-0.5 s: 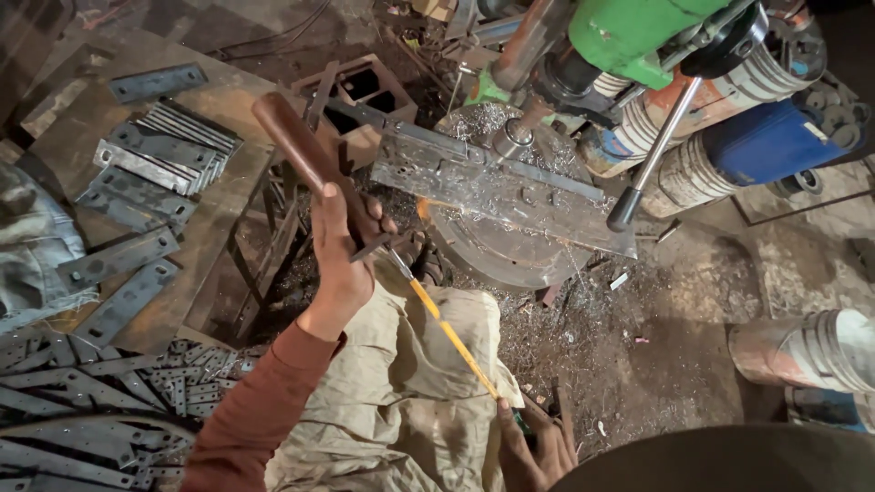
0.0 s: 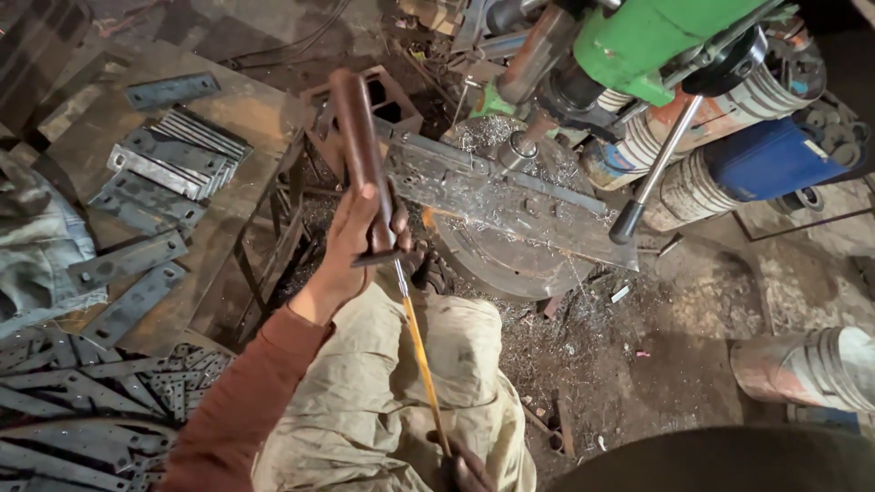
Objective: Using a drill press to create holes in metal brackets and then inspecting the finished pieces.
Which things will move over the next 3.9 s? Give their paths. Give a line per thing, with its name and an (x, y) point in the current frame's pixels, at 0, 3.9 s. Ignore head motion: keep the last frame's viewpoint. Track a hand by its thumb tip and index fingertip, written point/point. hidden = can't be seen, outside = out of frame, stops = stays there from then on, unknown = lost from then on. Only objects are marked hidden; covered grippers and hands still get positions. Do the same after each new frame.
brown metal pipe with flat end plate: (364, 164) (341, 142)
left hand: (363, 189)/(386, 192) (343, 165)/(369, 161)

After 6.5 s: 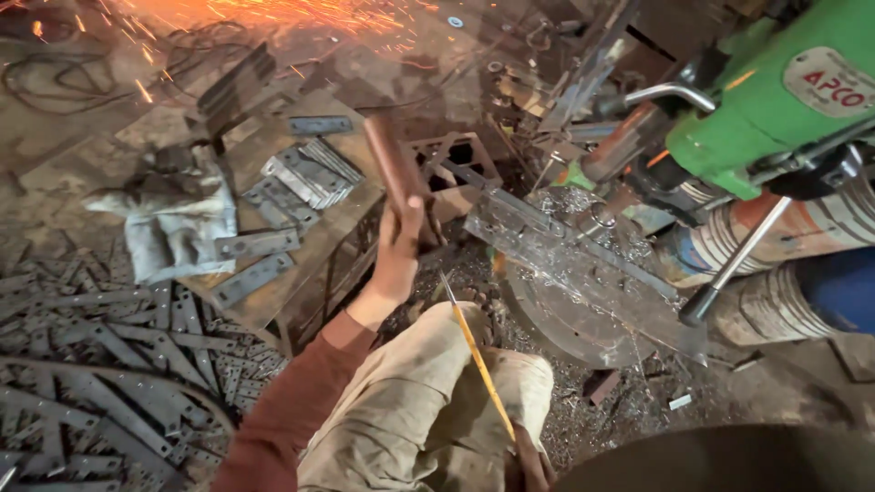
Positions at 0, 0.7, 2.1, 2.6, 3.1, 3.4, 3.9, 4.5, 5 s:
brown metal pipe with flat end plate: (403, 178) (369, 281) hidden (660, 405) outside hidden hidden hidden hidden
long yellow screwdriver with green handle: (485, 376) (480, 300) hidden hidden hidden hidden (474, 298) (504, 357) outside
left hand: (417, 208)/(426, 202) (414, 308)/(382, 276) (452, 407)/(487, 406) unknown
right hand: (518, 479)/(530, 457) (419, 381)/(449, 362) unknown

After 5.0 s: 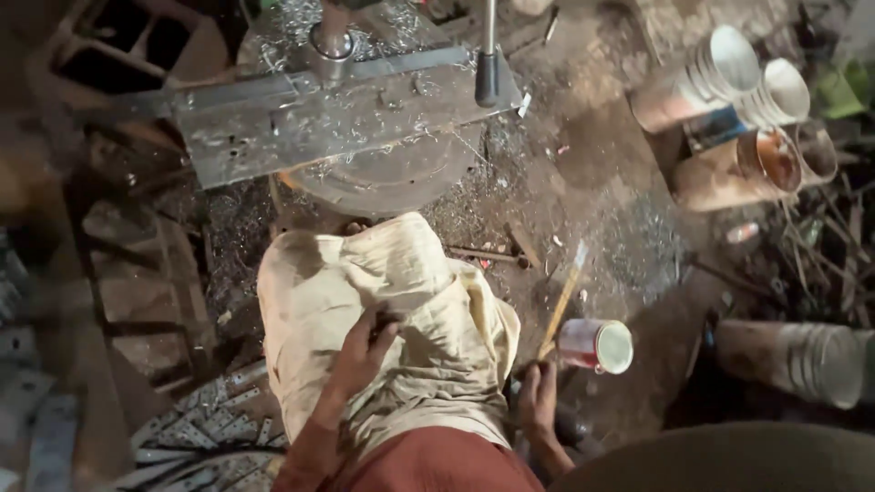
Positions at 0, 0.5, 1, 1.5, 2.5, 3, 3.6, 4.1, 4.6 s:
flat slotted metal bracket: (6, 422) (6, 422) (6, 422) (6, 422) (204, 223) (252, 130) (280, 138) (271, 133) (271, 143)
left hand: (393, 330)/(392, 309) (370, 351)/(371, 332) (329, 342)/(330, 321) outside (202, 250)/(187, 215) (255, 170)/(256, 167) (287, 156)/(261, 136) (252, 138)/(238, 130) (261, 154)/(226, 132)

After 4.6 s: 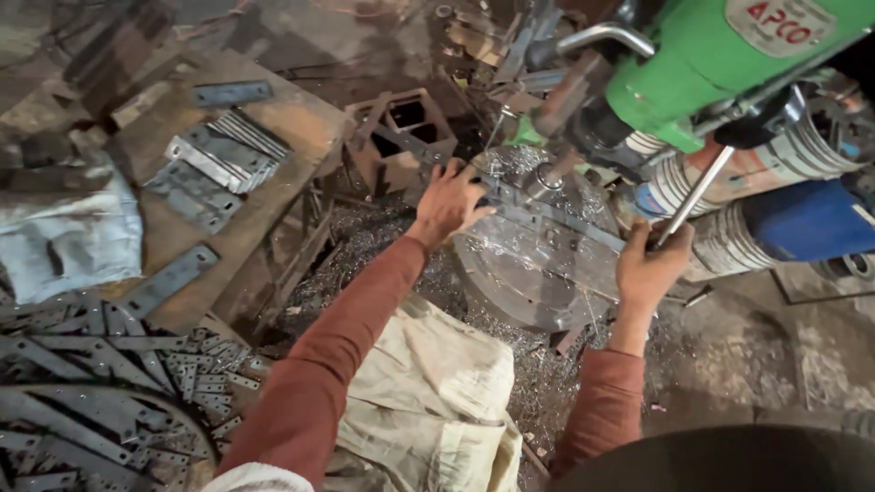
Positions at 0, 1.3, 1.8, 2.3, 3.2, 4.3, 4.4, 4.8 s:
flat slotted metal bracket: (509, 212) (519, 193) stops
flat drilled metal bracket: (232, 93) (238, 108) (238, 75) (235, 108) (279, 116) (424, 360) stops
flat drilled metal bracket: hidden hidden (247, 117) (247, 117) (247, 117) (259, 110) (254, 104) (230, 81)
left hand: (493, 213)/(483, 190) (238, 108)/(231, 103) (253, 94)/(223, 77) (237, 119)/(220, 104) (293, 147)/(287, 118) (242, 103)/(238, 96) (245, 101)/(237, 94) (248, 94)/(225, 84)
right hand: (644, 218)/(657, 230) (651, 227)/(662, 242) (657, 237)/(668, 250) (659, 240)/(670, 250) (657, 244)/(674, 255) (435, 362)/(437, 354) (438, 363)/(440, 354) (427, 368)/(434, 356)

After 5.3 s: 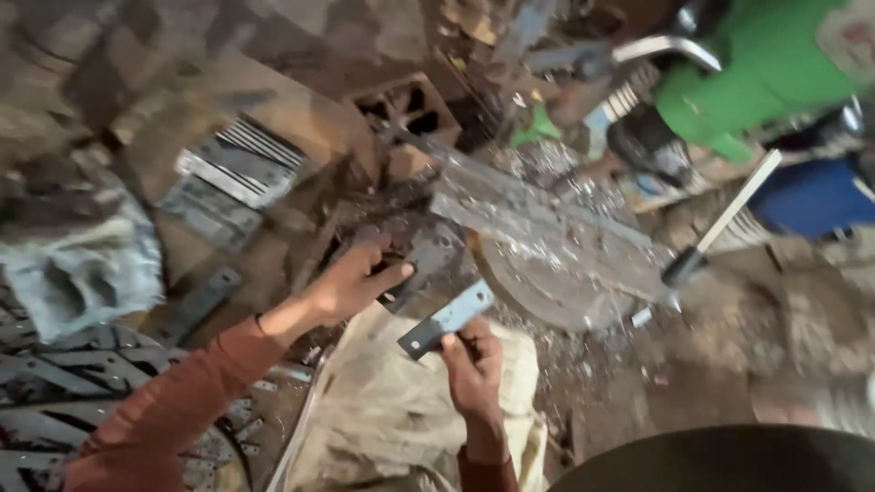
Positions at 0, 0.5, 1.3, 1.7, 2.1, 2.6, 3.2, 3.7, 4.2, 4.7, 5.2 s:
flat drilled metal bracket: (446, 320) (520, 346) (519, 366) (535, 372) (553, 363) (590, 350) (597, 353) (584, 352) (577, 355) (584, 361) (591, 364)
flat drilled metal bracket: (420, 268) (501, 333) (519, 369) (539, 369) (557, 363) hidden hidden hidden hidden hidden hidden
left hand: (410, 270)/(408, 259) (496, 332)/(499, 330) (510, 365)/(534, 335) (514, 372)/(554, 348) (530, 358)/(567, 343) (536, 349)/(548, 343) (547, 342)/(553, 337) (536, 334)/(543, 342) (535, 337)/(538, 341) (542, 334)/(548, 339) (544, 330)/(550, 344)
right hand: (448, 334)/(444, 314) (524, 364)/(530, 335) (489, 420)/(566, 321) (499, 422)/(592, 337) (507, 404)/(626, 351) (525, 359)/(672, 366) (534, 346)/(680, 385) (524, 366)/(666, 380) (516, 377)/(654, 380) (522, 371)/(653, 387) (530, 356)/(642, 394)

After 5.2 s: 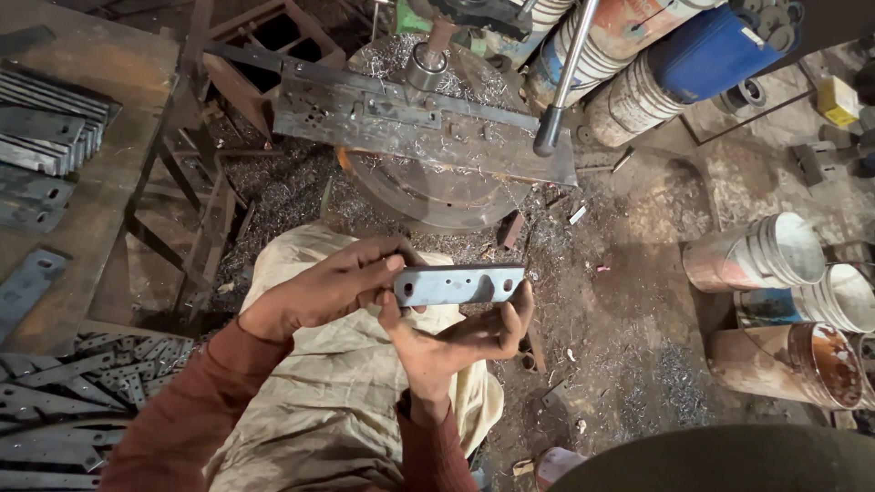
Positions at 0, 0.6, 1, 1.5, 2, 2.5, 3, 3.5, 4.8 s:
flat drilled metal bracket: (458, 286) (459, 283) (457, 279) (463, 294) (455, 286) (452, 283) (447, 283) (447, 286) (389, 232)
left hand: (400, 261)/(420, 275) (404, 270)/(423, 271) (404, 267)/(416, 272) (429, 326)/(443, 275) (425, 308)/(438, 258) (416, 302)/(428, 258) (409, 306)/(424, 262) (404, 312)/(428, 264) (373, 243)/(375, 271)
right hand: (392, 294)/(504, 304) (388, 291)/(503, 307) (388, 292)/(505, 306) (507, 329)/(460, 263) (501, 304)/(451, 264) (502, 304)/(449, 269) (500, 307)/(439, 262) (501, 310)/(439, 263) (392, 334)/(487, 276)

